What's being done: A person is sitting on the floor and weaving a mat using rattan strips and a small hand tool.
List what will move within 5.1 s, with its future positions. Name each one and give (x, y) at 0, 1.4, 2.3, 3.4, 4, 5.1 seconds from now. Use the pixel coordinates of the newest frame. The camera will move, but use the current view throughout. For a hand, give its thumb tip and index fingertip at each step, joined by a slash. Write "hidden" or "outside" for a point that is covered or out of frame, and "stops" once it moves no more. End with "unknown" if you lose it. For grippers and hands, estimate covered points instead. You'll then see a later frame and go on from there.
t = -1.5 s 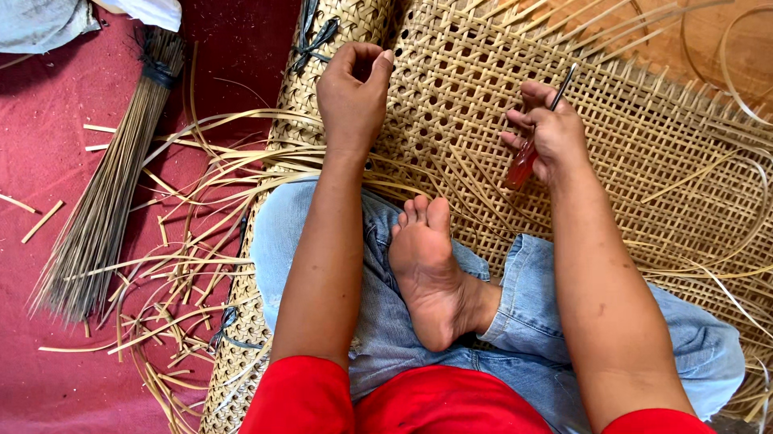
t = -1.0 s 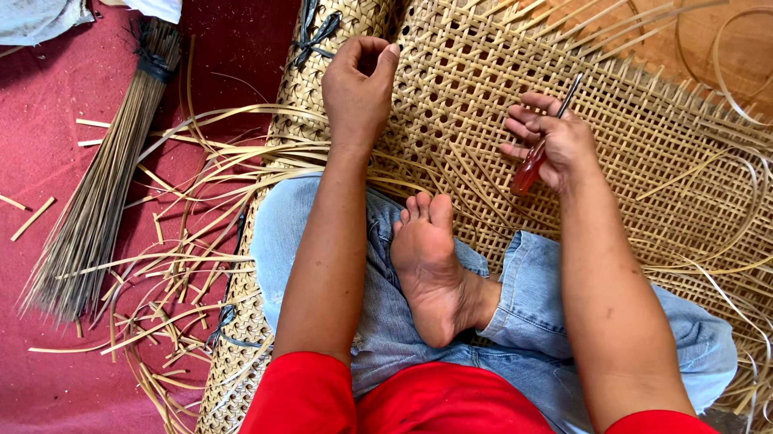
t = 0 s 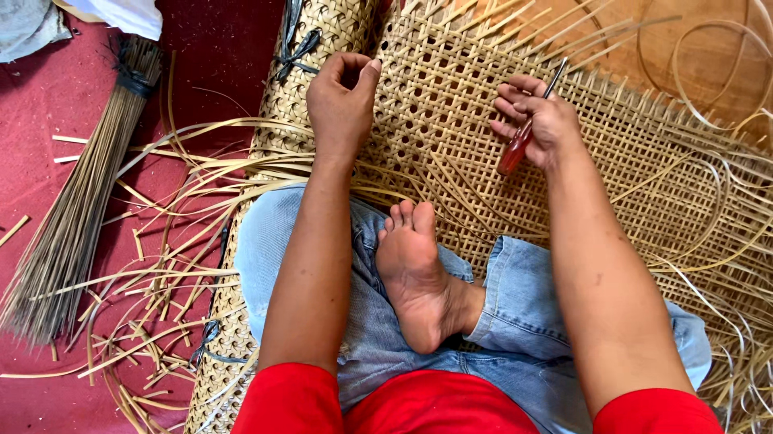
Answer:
red-handled awl tool: (531, 118) (490, 112) (468, 95) (465, 59) (458, 72) (483, 119)
left hand: (374, 65)/(375, 72) (381, 66)/(380, 75) (397, 95)/(399, 93) (352, 52)/(357, 61) (328, 41)/(333, 49) (329, 39)/(336, 50)
right hand: (518, 105)/(512, 81) (476, 100)/(465, 75) (461, 103)/(460, 104) (448, 67)/(455, 67) (444, 86)/(447, 86) (477, 94)/(466, 81)

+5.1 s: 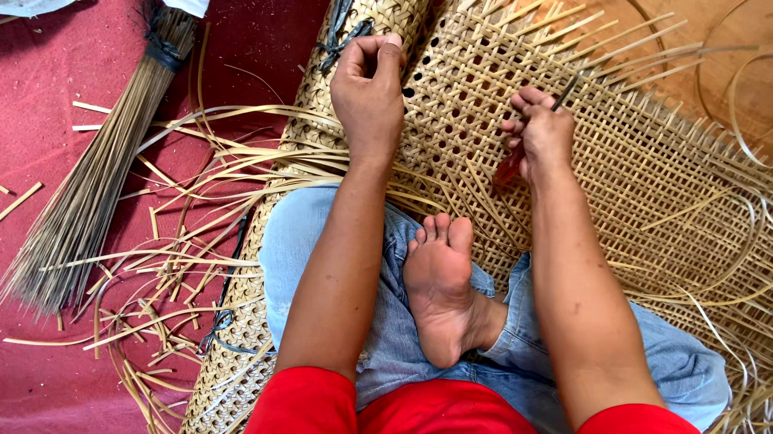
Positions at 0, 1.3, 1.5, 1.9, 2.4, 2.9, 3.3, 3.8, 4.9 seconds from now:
red-handled awl tool: (531, 135) hidden hidden hidden hidden hidden hidden (479, 199) (479, 198)
long rattan weaving strip: hidden hidden hidden hidden hidden hidden (306, 115) (419, 193) (437, 199)
bunch of loose rattan strands: (284, 164) (284, 164) (307, 187) (295, 214) (262, 192) (265, 178) (255, 208) (252, 221) (282, 222)
left hand: (392, 39)/(398, 52) (250, 305)/(238, 290) (245, 325)/(227, 297) (251, 313)/(230, 286) (227, 318)/(217, 288) (394, 189)/(389, 177) (390, 224)/(398, 218) (362, 217)/(364, 205) (429, 196)/(433, 191)
right hand: (531, 108)/(519, 92) (446, 260)/(439, 225) (435, 304)/(418, 272) (408, 298)/(390, 277) (377, 248)/(356, 226) (403, 257)/(393, 242) (407, 209)/(384, 198) (447, 186)/(448, 187) (449, 203)/(451, 204)

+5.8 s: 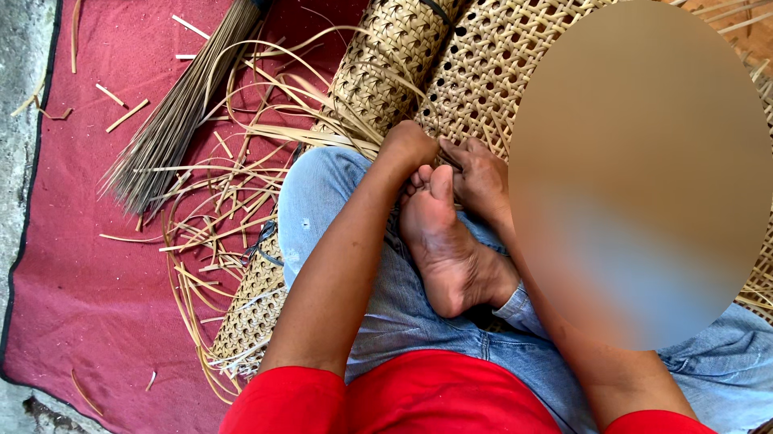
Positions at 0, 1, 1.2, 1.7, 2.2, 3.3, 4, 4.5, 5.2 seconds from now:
red-handled awl tool: hidden (525, 110) (520, 117) (524, 93) (513, 88) (485, 135) (493, 120) (536, 130) (543, 108)
long rattan weaving strip: (425, 108) (429, 107) (428, 106) (440, 111) (439, 111) (445, 125) (456, 128) (470, 121) (478, 118)
left hand: (438, 147)/(426, 153) (434, 147)/(433, 155) (434, 145)/(432, 153) (436, 144)/(431, 146) (436, 151)/(440, 153) (443, 128)/(436, 124) (456, 140)/(444, 132) (456, 138)/(456, 138) (457, 133)/(459, 133)
right hand: (456, 171)/(438, 144) (467, 127)/(484, 128) (466, 126)/(475, 127) (467, 121)/(481, 120) (462, 114)/(486, 123) (458, 124)/(466, 124) (470, 130)/(482, 134) (479, 117)/(500, 118) (493, 112)/(500, 117)

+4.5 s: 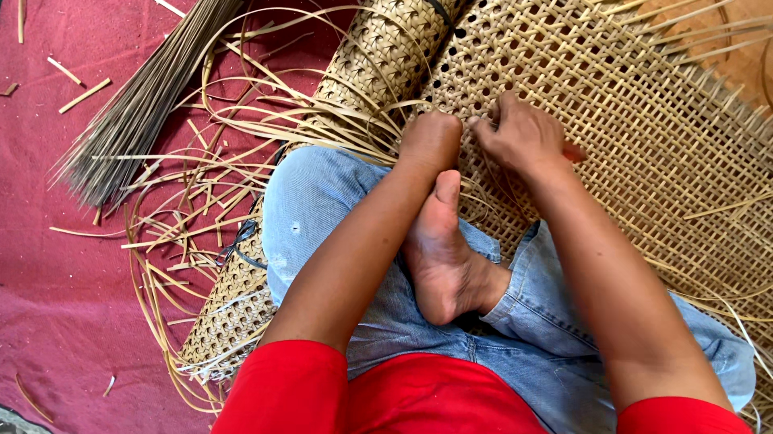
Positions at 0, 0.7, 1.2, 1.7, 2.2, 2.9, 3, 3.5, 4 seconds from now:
red-handled awl tool: (534, 137) (542, 116) (507, 134) (522, 131) (571, 94) (577, 114) (535, 130) (518, 133) (521, 139)
long rattan weaving strip: (466, 123) (474, 121) (470, 119) (470, 116) (511, 107) (510, 111) (572, 110) stops
left hand: (451, 139)/(450, 139) (451, 135)/(454, 135) (458, 119)/(456, 122) (454, 123)/(452, 124) (441, 128)/(447, 127) (436, 129)/(417, 129) (430, 136)/(412, 133) (440, 140)/(434, 142) (458, 136)/(443, 147)
right hand: (478, 121)/(499, 123) (492, 116)/(498, 121) (478, 120)/(482, 118) (487, 117)/(485, 96) (560, 84)/(550, 94) (544, 96)/(544, 79) (491, 121)/(493, 114) (487, 124)/(494, 125) (481, 128)/(490, 128)

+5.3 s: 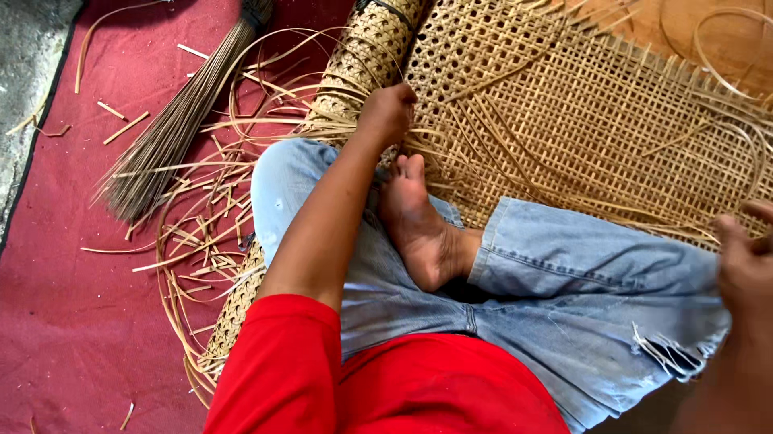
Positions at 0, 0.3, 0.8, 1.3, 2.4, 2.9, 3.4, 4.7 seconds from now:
red-handled awl tool: hidden (529, 130) (483, 100) (542, 62) (521, 81) (624, 66) (487, 84) (480, 94)
long rattan weaving strip: (507, 76) (507, 59) (511, 73) (485, 66) (463, 81) (522, 41) (461, 84) (450, 92)
left hand: (402, 106)/(414, 108) (415, 116)/(419, 112) (416, 103)/(413, 111) (414, 114)/(410, 115) (405, 74)/(408, 68) (469, 43)/(437, 72) (458, 108)/(454, 115) (450, 111)/(441, 123)
right hand: (697, 202)/(712, 192) (500, 125)/(503, 110) (457, 100)/(462, 94) (524, 57)/(516, 62) (504, 77)/(498, 84) (583, 38)/(585, 47) (469, 95)/(469, 94) (463, 99)/(458, 101)

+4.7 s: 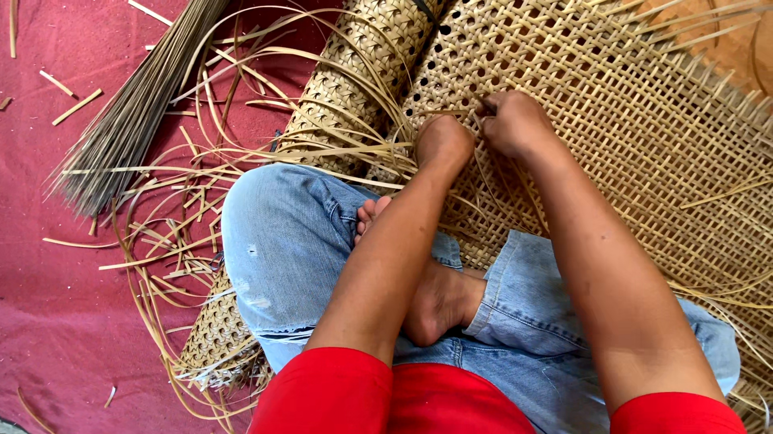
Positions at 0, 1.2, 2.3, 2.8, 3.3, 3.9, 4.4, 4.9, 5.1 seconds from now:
red-handled awl tool: (507, 121) (567, 104) (754, 101) hidden hidden (527, 121) (659, 107) (565, 123) (548, 128)
long rattan weaving strip: (471, 115) (487, 105) (588, 81) (559, 107) (569, 93) (582, 77) (563, 102) (512, 125) (498, 121)
left hand: (467, 136)/(454, 144) (461, 134)/(465, 134) (479, 120)/(473, 116) (492, 121)/(492, 114) (446, 123)/(455, 90) (455, 120)/(436, 78) (521, 120)/(513, 128) (485, 145)/(482, 148) (488, 135)/(480, 140)
right hand: (485, 125)/(479, 123) (505, 91)/(525, 106) outside unknown

